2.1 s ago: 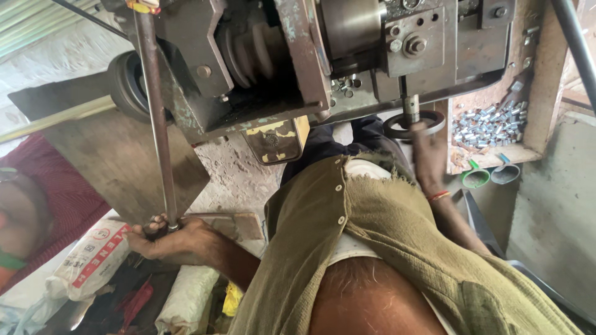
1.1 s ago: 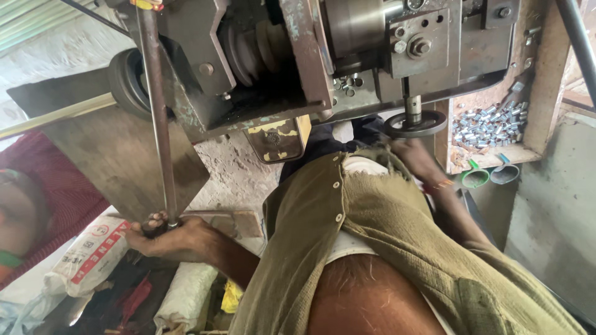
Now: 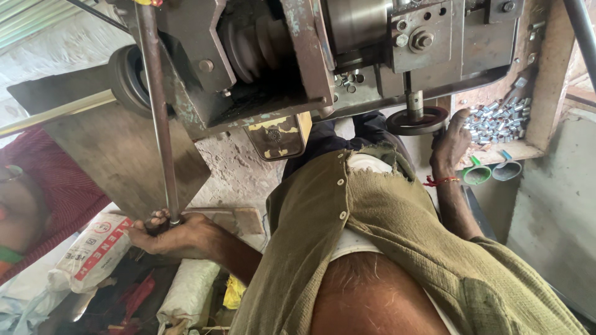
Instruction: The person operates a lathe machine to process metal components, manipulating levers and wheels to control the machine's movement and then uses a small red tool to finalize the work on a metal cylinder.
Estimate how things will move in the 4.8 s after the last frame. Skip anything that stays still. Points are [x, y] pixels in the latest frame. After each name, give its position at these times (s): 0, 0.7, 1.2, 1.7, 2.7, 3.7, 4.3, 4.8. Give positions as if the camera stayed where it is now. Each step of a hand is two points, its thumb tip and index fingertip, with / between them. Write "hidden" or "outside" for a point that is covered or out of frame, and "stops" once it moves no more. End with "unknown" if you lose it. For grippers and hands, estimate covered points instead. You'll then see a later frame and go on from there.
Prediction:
long steel lever with ball end: [160, 114] [159, 116] [160, 113] [160, 112] [158, 110] [198, 102] [234, 120] [238, 121]
black handwheel: [416, 121] [416, 120] [417, 119] [417, 119] [418, 117] [412, 117] [426, 131] [426, 131]
left hand: [128, 233]/[140, 227] [129, 230]/[142, 225] [125, 232]/[140, 225] [125, 231]/[139, 224] [127, 232]/[141, 225] [221, 196]/[220, 189] [267, 195]/[254, 181] [270, 195]/[258, 181]
right hand: [470, 112]/[438, 135] [407, 138]/[402, 145] [395, 138]/[391, 144] [438, 123]/[424, 133] [393, 123]/[395, 123] [421, 126]/[421, 116] outside outside

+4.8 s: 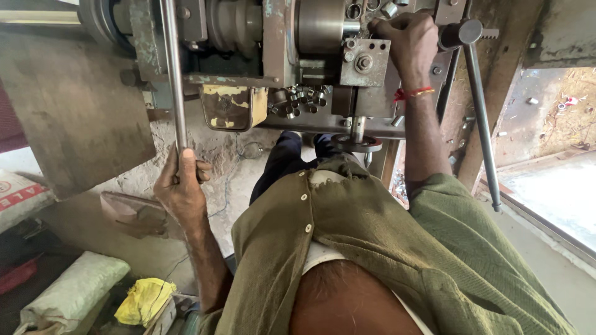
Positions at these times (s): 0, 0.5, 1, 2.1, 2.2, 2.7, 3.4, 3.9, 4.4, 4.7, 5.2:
long steel lever with ball end: [174, 65] [162, 57] [193, 82] [171, 85] [171, 75] [167, 56] [176, 68] [166, 72] [168, 78] [173, 79] [181, 114]
short metal sleeve: [389, 9] [416, 76] [382, 132] hidden hidden hidden hidden hidden hidden hidden hidden
short metal sleeve: hidden hidden hidden hidden hidden [386, 6] [399, 18] [394, 117] [386, 118] [366, 123] [336, 126]
left hand: [188, 153]/[180, 140] [182, 154]/[174, 141] [205, 158]/[195, 138] [190, 155]/[174, 136] [189, 155]/[173, 136] [186, 155]/[181, 148] [194, 157]/[184, 148] [185, 160]/[175, 149] [187, 162]/[174, 150] [188, 161]/[177, 148] [208, 181]/[191, 175]
right hand: [380, 20]/[392, 25] [440, 84]/[414, 84] [396, 159]/[381, 150] [354, 142]/[353, 142] [383, 124]/[382, 124] [396, 23]/[404, 11] [392, 29]/[404, 23] [396, 130]/[399, 95] [396, 124]/[377, 111] [380, 131]/[368, 105] [328, 141]/[337, 132]

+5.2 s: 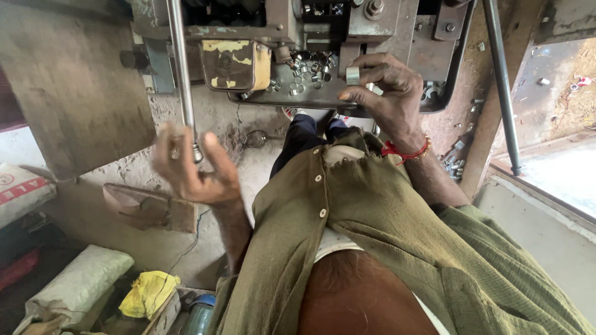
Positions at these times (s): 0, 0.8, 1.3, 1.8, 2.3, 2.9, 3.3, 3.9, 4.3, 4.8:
short metal sleeve: [353, 75] [337, 101] [329, 115] [311, 116] [301, 91] [310, 84] [298, 90] [305, 87] [305, 93] [317, 126]
red cylindrical tool: hidden hidden hidden hidden [417, 102] [354, 96] [339, 95] [344, 93] [343, 100] [334, 126]
left hand: [209, 133]/[191, 125] [342, 141]/[353, 120] [324, 124]/[328, 102] [300, 128]/[306, 96] [303, 107]/[294, 79] [310, 101]/[308, 69] [294, 97]/[300, 74] [302, 88]/[306, 70] [308, 95]/[312, 84] [323, 136]/[322, 115]
right hand: [342, 94]/[353, 85] [351, 133]/[347, 132] [407, 103]/[403, 106] [382, 66]/[384, 71] [408, 110]/[422, 112] [351, 119]/[361, 94] [333, 114]/[340, 95] [339, 110]/[346, 91] [338, 112]/[345, 96] [329, 129]/[325, 114]

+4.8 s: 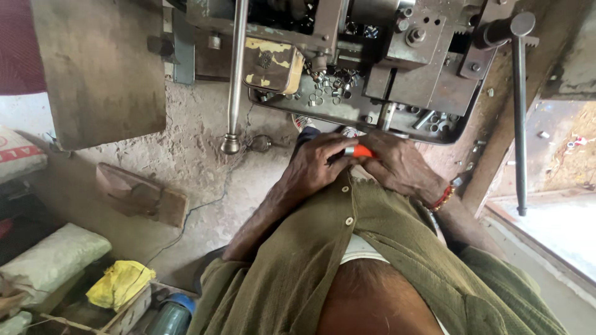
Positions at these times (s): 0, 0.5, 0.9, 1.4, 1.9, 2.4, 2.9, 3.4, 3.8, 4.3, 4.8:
short metal sleeve: [349, 151] [332, 159] [348, 133] [368, 121] [362, 126] [363, 136] [354, 140] [361, 144] [369, 148] [372, 145] [333, 132]
red cylindrical tool: [364, 153] [401, 144] [397, 149] [398, 129] [395, 134] [395, 140] [395, 141] [377, 133] [379, 134] [383, 132] [436, 167]
left hand: [352, 161]/[355, 141] [341, 170]/[339, 152] [343, 141]/[335, 120] [365, 133]/[366, 107] [354, 135]/[364, 114] [358, 147]/[368, 122] [353, 150]/[355, 128] [366, 158]/[360, 120] [370, 158]/[346, 108] [365, 149]/[338, 100] [342, 139]/[340, 126]
right hand: [361, 156]/[358, 140] [390, 147]/[392, 141] [398, 144]/[392, 133] [402, 130]/[393, 107] [399, 132]/[384, 114] [400, 132]/[380, 118] [395, 139]/[381, 121] [374, 148]/[368, 129] [375, 147]/[370, 128] [387, 146]/[378, 130] [441, 153]/[432, 154]

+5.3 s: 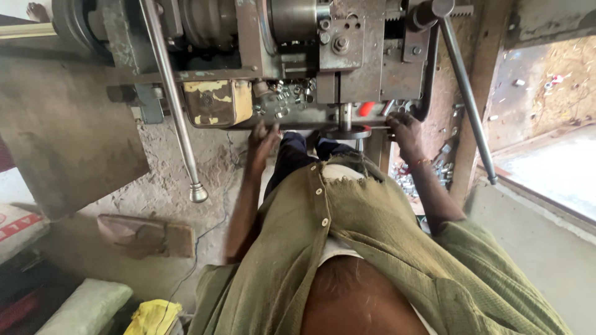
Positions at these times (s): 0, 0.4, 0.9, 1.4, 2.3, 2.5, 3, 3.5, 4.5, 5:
long steel lever with ball end: [170, 88] [170, 88] [170, 88] [170, 88] [170, 88] [170, 88] [170, 88] [170, 88] [129, 70] [137, 59]
left hand: [276, 123]/[262, 116] [285, 176]/[278, 174] [294, 198]/[290, 199] [305, 207]/[302, 208] [306, 213]/[306, 213] [305, 210]/[305, 211] [300, 210]/[301, 209] [249, 208]/[250, 202] [183, 164]/[166, 159] [186, 159]/[166, 151]
right hand: [390, 118]/[389, 115] [419, 7]/outside outside outside outside outside [434, 9]/outside [366, 151]/[361, 144] [366, 115]/[375, 115] [376, 96]/[384, 106]

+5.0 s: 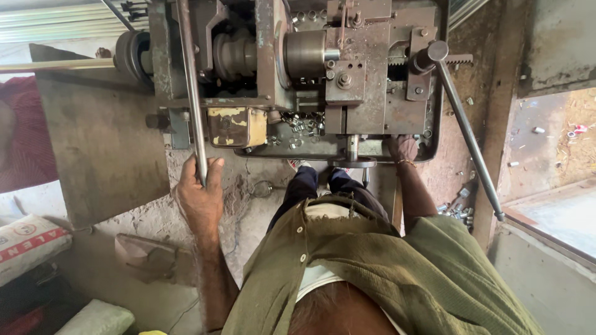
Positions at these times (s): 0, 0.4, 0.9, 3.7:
long steel lever with ball end: [192, 86] [204, 91] [207, 96] [201, 113]
slim steel wrench: hidden [416, 145] [589, 235] hidden
left hand: [221, 161]/[205, 154] [218, 152]/[197, 139] [218, 156]/[200, 143] [214, 164]/[202, 156]
right hand: [391, 131]/[399, 140] [410, 154]/[403, 161] [591, 239]/outside [394, 54]/[406, 54]

